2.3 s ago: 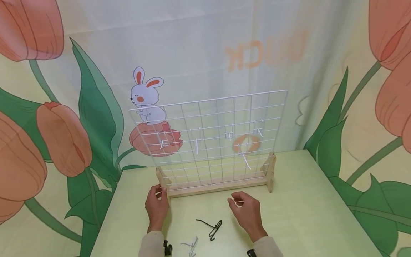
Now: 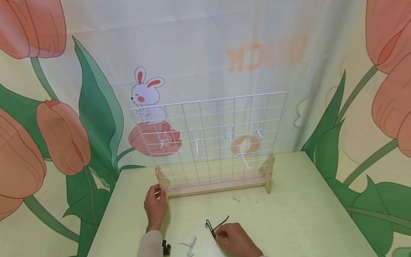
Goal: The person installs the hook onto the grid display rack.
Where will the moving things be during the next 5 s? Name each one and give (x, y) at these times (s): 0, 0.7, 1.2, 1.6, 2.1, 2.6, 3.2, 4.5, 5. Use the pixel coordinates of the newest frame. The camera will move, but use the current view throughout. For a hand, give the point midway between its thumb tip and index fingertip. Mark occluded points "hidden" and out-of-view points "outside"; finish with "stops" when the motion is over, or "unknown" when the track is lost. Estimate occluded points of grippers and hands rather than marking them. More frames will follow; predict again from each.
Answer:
black wire hook: (213, 230) (213, 230) (213, 230) (213, 230) (212, 231) (211, 226) (213, 209) (217, 171) (216, 161)
right hand: (215, 228) (217, 214) (216, 218) (218, 221) (217, 220) (216, 216) (218, 201) (224, 170) (221, 160)

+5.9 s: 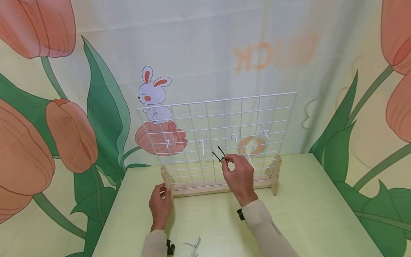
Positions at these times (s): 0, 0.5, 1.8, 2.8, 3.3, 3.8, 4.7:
right hand: (223, 156) (222, 155) (221, 165) (210, 199) (197, 220) (196, 230) (195, 234)

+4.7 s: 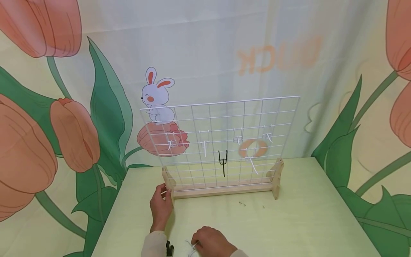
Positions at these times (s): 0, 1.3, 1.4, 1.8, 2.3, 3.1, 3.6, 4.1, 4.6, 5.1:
white wire hook: (193, 248) (195, 248) (195, 248) (196, 249) (196, 249) (197, 249) (195, 248) (196, 242) (196, 227) (195, 214)
right hand: (195, 236) (199, 243) (199, 243) (201, 234) (201, 236) (200, 237) (198, 235) (199, 227) (199, 216) (197, 206)

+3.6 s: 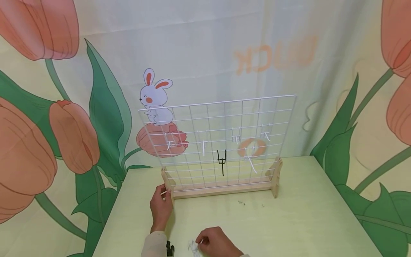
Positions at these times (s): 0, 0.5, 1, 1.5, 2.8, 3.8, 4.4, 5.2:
white wire hook: (195, 248) (195, 241) (196, 227) (195, 214) (189, 184) (190, 164) (189, 162) (193, 162)
right hand: (198, 235) (199, 227) (199, 215) (197, 205) (192, 178) (192, 162) (191, 159) (191, 164)

